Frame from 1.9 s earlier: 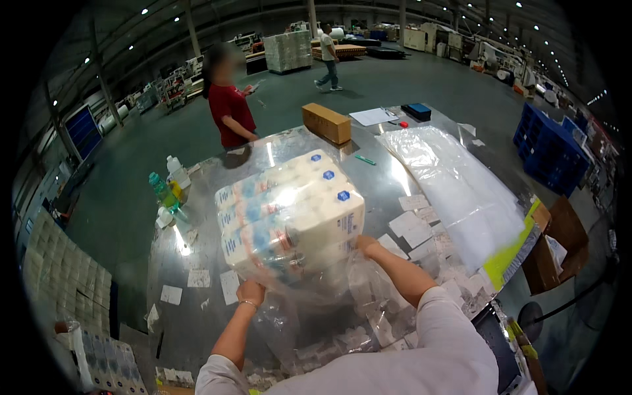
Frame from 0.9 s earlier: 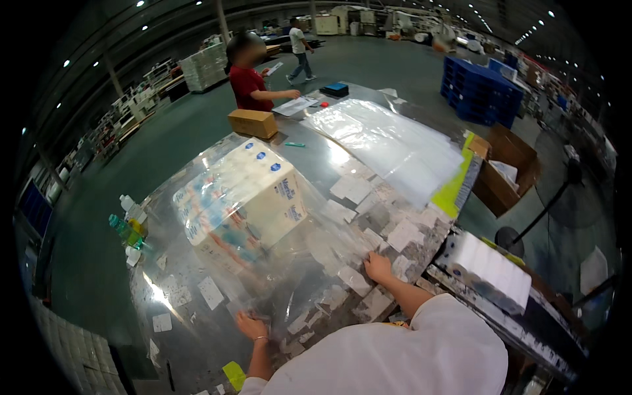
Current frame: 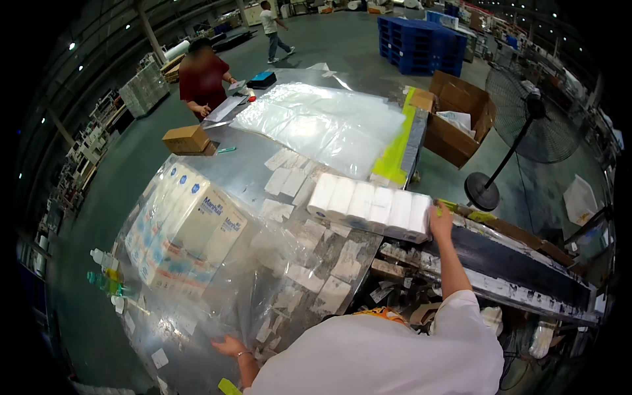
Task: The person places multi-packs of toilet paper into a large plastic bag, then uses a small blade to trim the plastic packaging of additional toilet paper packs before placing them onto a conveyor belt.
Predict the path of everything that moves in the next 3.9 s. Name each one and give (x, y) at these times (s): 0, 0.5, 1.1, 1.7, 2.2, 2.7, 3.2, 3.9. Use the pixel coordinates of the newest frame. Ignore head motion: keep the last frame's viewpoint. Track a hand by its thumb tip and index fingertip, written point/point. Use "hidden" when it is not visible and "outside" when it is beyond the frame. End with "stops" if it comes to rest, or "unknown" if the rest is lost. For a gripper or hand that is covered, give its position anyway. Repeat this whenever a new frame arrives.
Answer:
toilet paper multi-pack: (370, 207) (333, 173) (304, 190) (296, 250) (296, 300) (262, 264) (242, 236) (277, 259)
left hand: (223, 338)/(213, 339) (296, 251)/(290, 242) (297, 227)/(313, 231) (309, 231)/(312, 228) (332, 277)/(290, 236) (245, 239)/(272, 219) (258, 259)/(261, 235) (248, 224)/(261, 215)
right hand: (428, 207)/(436, 201) (357, 205)/(366, 199) (337, 210)/(330, 218) (371, 219)/(353, 226) (387, 229)/(354, 216) (330, 318)/(316, 249) (325, 282)/(322, 207) (338, 250)/(321, 221)

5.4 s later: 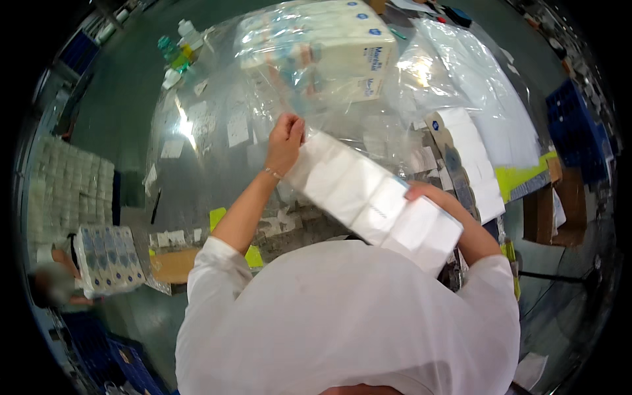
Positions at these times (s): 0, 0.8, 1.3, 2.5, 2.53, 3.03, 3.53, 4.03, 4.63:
large clear plastic bag: (316, 74) (330, 87) (333, 90) (333, 90) (333, 90) (315, 79) (310, 68) (301, 69) (326, 84)
toilet paper multi-pack: (373, 199) (334, 110) (324, 106) stops
toilet paper multi-pack: (466, 163) (466, 163) (464, 161) (462, 184) (466, 184) (385, 217) (387, 148) (322, 75) (330, 70)
left hand: (301, 125)/(299, 128) (268, 170)/(268, 160) (321, 186)/(314, 176) (423, 181)/(418, 167) (415, 188)/(412, 159) (280, 141)/(277, 134) (307, 144)/(304, 142) (291, 157)/(287, 156) (264, 143)/(251, 131)
right hand: (408, 196)/(390, 197) (340, 122)/(347, 116) (494, 193)/(503, 192) (490, 198)/(470, 192) (496, 207)/(477, 199) (445, 220)/(411, 195) (414, 158)/(422, 147) (316, 109)/(335, 77) (443, 113)/(460, 109)

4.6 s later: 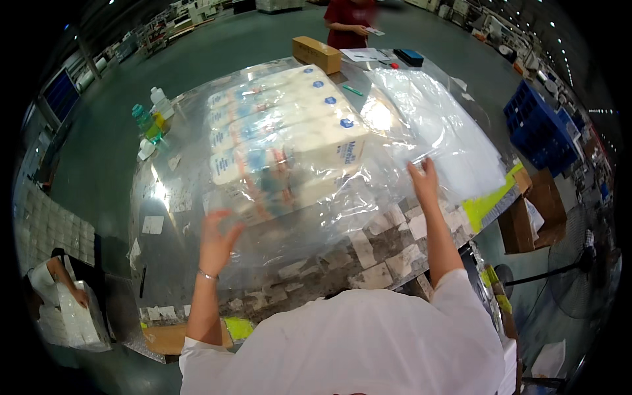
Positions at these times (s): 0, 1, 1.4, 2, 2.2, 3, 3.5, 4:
large clear plastic bag: (291, 163) (271, 148) (278, 157) (269, 157) (273, 164) stops
toilet paper multi-pack: hidden (511, 279) (511, 279) (490, 235) (484, 223) (459, 210) (504, 249) (508, 275)
left hand: (240, 227)/(227, 214) (239, 201)/(234, 207) (235, 226)/(232, 229) (225, 268)/(216, 261) (273, 278)/(265, 279) (397, 222)/(398, 233) (414, 226)/(417, 234) (422, 244)/(423, 245)
right hand: (404, 168)/(421, 160) (337, 181)/(336, 181) (369, 207)/(369, 208) (485, 255)/(487, 254) (482, 247)/(484, 247) (427, 238)/(416, 238) (458, 268)/(455, 259) (451, 285)/(444, 279)

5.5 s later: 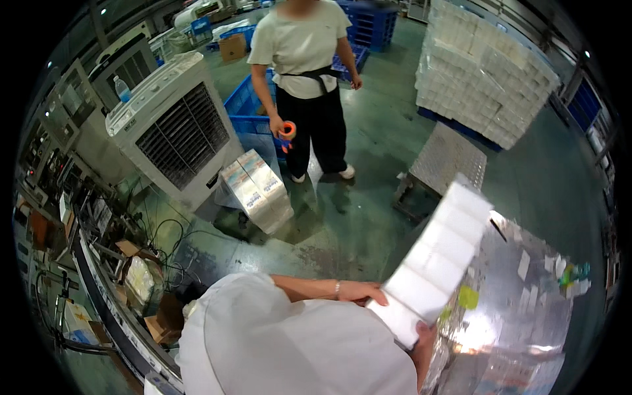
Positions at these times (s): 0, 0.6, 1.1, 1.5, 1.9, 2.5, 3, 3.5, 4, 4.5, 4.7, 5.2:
large clear plastic bag: (513, 375) (513, 375) (513, 375) (513, 375) (513, 375) (513, 375) (513, 375) (499, 392) outside outside outside outside
toilet paper multi-pack: (434, 262) (270, 94) hidden hidden hidden hidden hidden hidden hidden hidden hidden hidden
left hand: (386, 304)/(395, 298) (250, 109)/(257, 116) (390, 273)/(388, 276) (396, 381)/(396, 380) outside outside outside outside (485, 365)/(483, 363) (505, 371)/(499, 376) (506, 354)/(501, 361) (507, 360)/(501, 365)
right hand: (418, 327)/(427, 312) (371, 283)/(380, 270) (387, 331)/(400, 331) outside outside outside outside outside outside outside outside outside

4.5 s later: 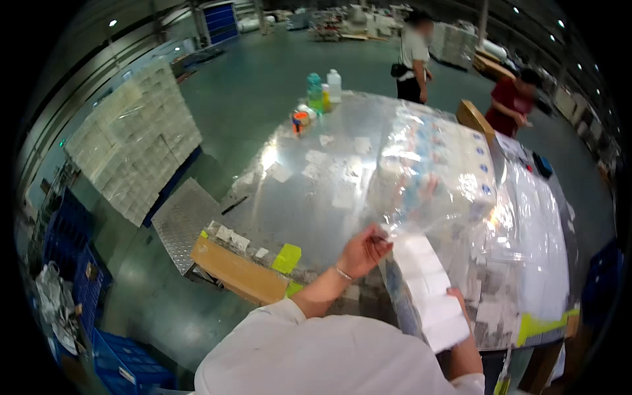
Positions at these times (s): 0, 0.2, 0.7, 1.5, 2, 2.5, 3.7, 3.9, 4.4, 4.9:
large clear plastic bag: (434, 183) (414, 189) (422, 204) (421, 191) stops
toilet paper multi-pack: (425, 291) (433, 290) (433, 252) (411, 227) (418, 234) (407, 228) stops
left hand: (362, 226)/(366, 234) (339, 228)/(346, 236) (346, 228)/(349, 238) (340, 249)/(341, 250) (400, 274)/(405, 258) (408, 263)/(411, 245) (374, 283)/(374, 261) (374, 286)/(374, 264) (377, 294)/(378, 271) (377, 292)/(378, 274)
right hand: (448, 291)/(433, 292) (457, 295)/(446, 294) (430, 252)/(435, 254) (429, 249)/(441, 228) (459, 288)/(459, 293) (458, 291)/(456, 294) (430, 312)/(427, 312) stops

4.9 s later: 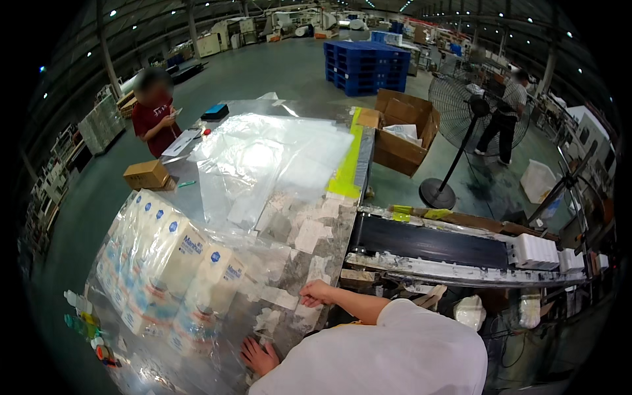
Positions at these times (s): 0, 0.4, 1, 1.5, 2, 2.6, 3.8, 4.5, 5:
toilet paper multi-pack: (536, 252) (536, 252) (536, 252) (536, 252) (536, 252) (358, 204) (308, 250) (294, 288) (293, 288)
left hand: (268, 343)/(249, 339) (242, 329)/(230, 321) (233, 311)/(226, 303) (235, 313)/(225, 306) (253, 331)/(236, 320) (298, 293)/(292, 285) (287, 248)/(303, 246) (264, 307)/(289, 295) (283, 338)/(279, 314)
right hand: (301, 292)/(300, 295) (278, 288)/(281, 288) (264, 279)/(267, 284) (276, 280)/(280, 288) (352, 250)/(351, 249) (390, 210)/(394, 207) (350, 249)/(345, 257) (342, 303)/(337, 297) (306, 287)/(296, 291)

